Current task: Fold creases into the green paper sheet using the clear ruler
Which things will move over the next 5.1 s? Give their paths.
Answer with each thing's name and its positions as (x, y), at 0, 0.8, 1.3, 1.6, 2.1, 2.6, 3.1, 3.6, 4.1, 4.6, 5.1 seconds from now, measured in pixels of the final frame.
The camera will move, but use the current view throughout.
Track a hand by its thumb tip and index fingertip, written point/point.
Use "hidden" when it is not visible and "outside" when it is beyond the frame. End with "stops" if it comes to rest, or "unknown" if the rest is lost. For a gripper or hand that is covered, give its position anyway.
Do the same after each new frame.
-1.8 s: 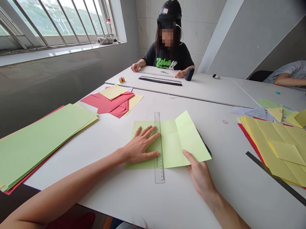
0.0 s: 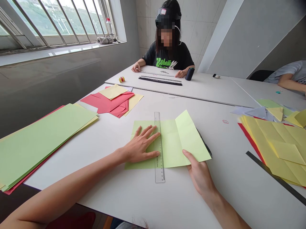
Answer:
right hand: (183, 150)/(190, 136) (183, 151)/(191, 136) (184, 151)/(192, 137) (183, 151)/(192, 136) (184, 150)/(192, 136) (183, 150)/(190, 137) (184, 149)/(190, 136) (184, 149)/(190, 136) (185, 149)/(190, 137) (180, 151)/(183, 137) (178, 152)/(176, 141)

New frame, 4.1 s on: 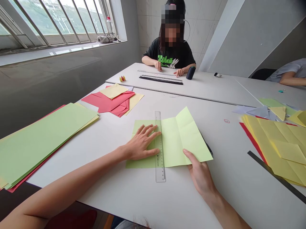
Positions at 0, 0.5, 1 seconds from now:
right hand: (185, 148)/(191, 137) (181, 150)/(184, 137) (179, 151)/(177, 141)

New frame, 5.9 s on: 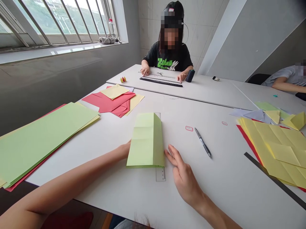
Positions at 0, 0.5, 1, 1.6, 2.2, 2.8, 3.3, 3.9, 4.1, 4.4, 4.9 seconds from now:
creased green paper sheet: (149, 140) (149, 140) (148, 140) (173, 139) (179, 137) (178, 138) stops
clear plastic ruler: hidden hidden (161, 170) (158, 146) (149, 144) (151, 144) (151, 144) (151, 143) (152, 143) (152, 144) hidden
right hand: (176, 168)/(168, 144) (176, 182)/(168, 156) (159, 169)/(165, 143) (187, 146)/(189, 138) (196, 142)/(193, 137) (186, 144)/(192, 132) (181, 147)/(185, 138) stops

